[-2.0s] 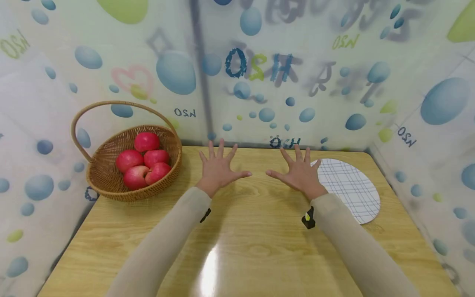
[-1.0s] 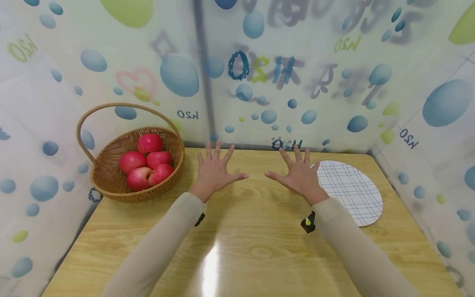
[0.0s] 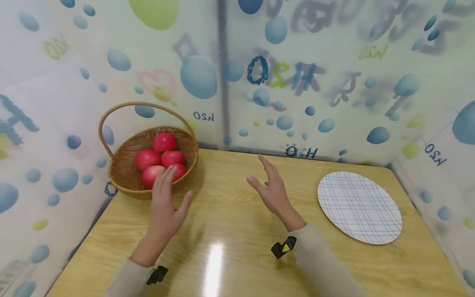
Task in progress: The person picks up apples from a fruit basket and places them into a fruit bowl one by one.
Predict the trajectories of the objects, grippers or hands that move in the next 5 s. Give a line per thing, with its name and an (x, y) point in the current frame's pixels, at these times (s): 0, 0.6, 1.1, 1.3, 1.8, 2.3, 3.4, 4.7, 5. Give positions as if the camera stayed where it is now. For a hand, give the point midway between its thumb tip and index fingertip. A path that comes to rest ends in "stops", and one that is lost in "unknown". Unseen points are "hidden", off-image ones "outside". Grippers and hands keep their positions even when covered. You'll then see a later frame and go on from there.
wicker basket with handle: (153, 163) (153, 163) (153, 163) (153, 163) (155, 161) (168, 165) (218, 170) (269, 171) (269, 171)
red apple: (177, 172) (177, 172) (177, 172) (177, 172) (174, 174) (188, 179) (234, 187) (282, 190) (282, 189)
red apple: (152, 177) (152, 177) (152, 177) (152, 177) (154, 177) (166, 180) (212, 185) (259, 186) (259, 185)
red apple: (173, 158) (173, 158) (173, 158) (173, 158) (173, 159) (186, 162) (229, 168) (276, 170) (276, 169)
left hand: (179, 177) (101, 173) (103, 171) (104, 171) (108, 171) (122, 173) (176, 177) (228, 175) (228, 174)
right hand: (250, 165) (213, 164) (197, 158) (194, 157) (191, 159) (205, 164) (254, 173) (305, 178) (305, 178)

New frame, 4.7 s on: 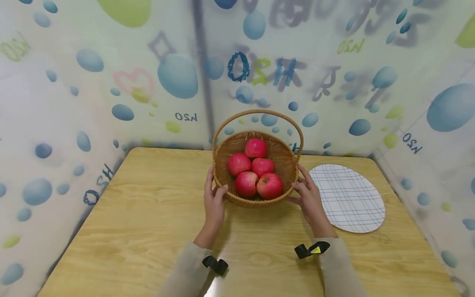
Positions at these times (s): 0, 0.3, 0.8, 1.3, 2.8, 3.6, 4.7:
red apple: (269, 186) (270, 186) (269, 186) (269, 187) (267, 187) (266, 182) (292, 173)
right hand: (292, 173) (292, 173) (293, 173) (289, 170) (257, 178) (256, 178) (288, 169)

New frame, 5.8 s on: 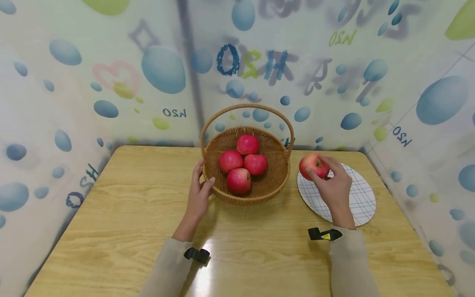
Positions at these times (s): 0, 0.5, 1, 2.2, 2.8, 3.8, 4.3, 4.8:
red apple: (314, 167) (315, 174) (315, 179) stops
right hand: (309, 162) (309, 167) (311, 171) (313, 165) (264, 169) (231, 171) (231, 177) (229, 181)

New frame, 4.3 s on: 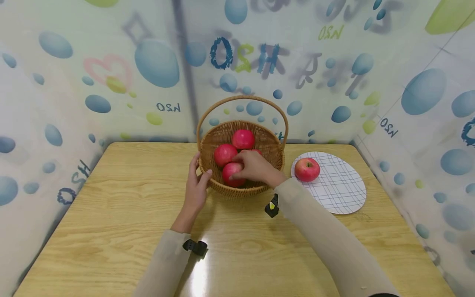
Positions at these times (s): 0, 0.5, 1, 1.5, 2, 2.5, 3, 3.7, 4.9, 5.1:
red apple: (234, 174) (233, 176) (233, 177) (231, 175) (234, 165) (252, 154) (272, 159) (327, 161) (337, 175) (335, 176)
right hand: (226, 170) (224, 174) (224, 176) (223, 172) (225, 162) (245, 149) (267, 152) (325, 155) (332, 168) (329, 170)

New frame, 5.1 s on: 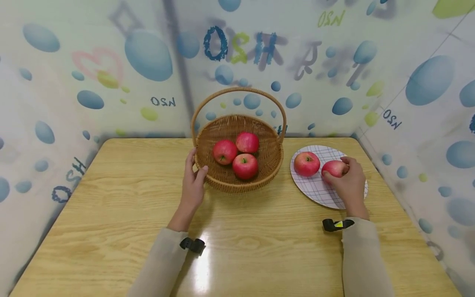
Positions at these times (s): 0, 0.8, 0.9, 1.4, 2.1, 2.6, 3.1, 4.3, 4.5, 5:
right hand: (330, 165) (325, 164) (325, 164) (329, 164) (332, 163) (327, 149) (268, 154) (235, 159) (235, 160) (232, 164)

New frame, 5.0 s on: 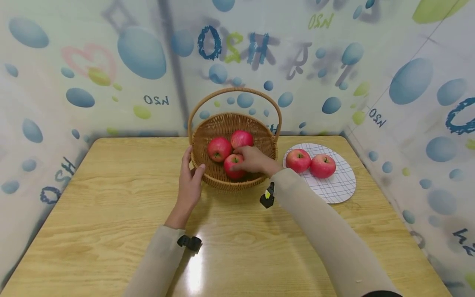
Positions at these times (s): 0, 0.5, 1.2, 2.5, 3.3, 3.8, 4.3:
red apple: (235, 166) (237, 161) (251, 149) (317, 151) (350, 156) (355, 163) (352, 170)
right hand: (227, 162) (229, 156) (247, 144) (319, 146) (351, 149) (358, 156) (354, 162)

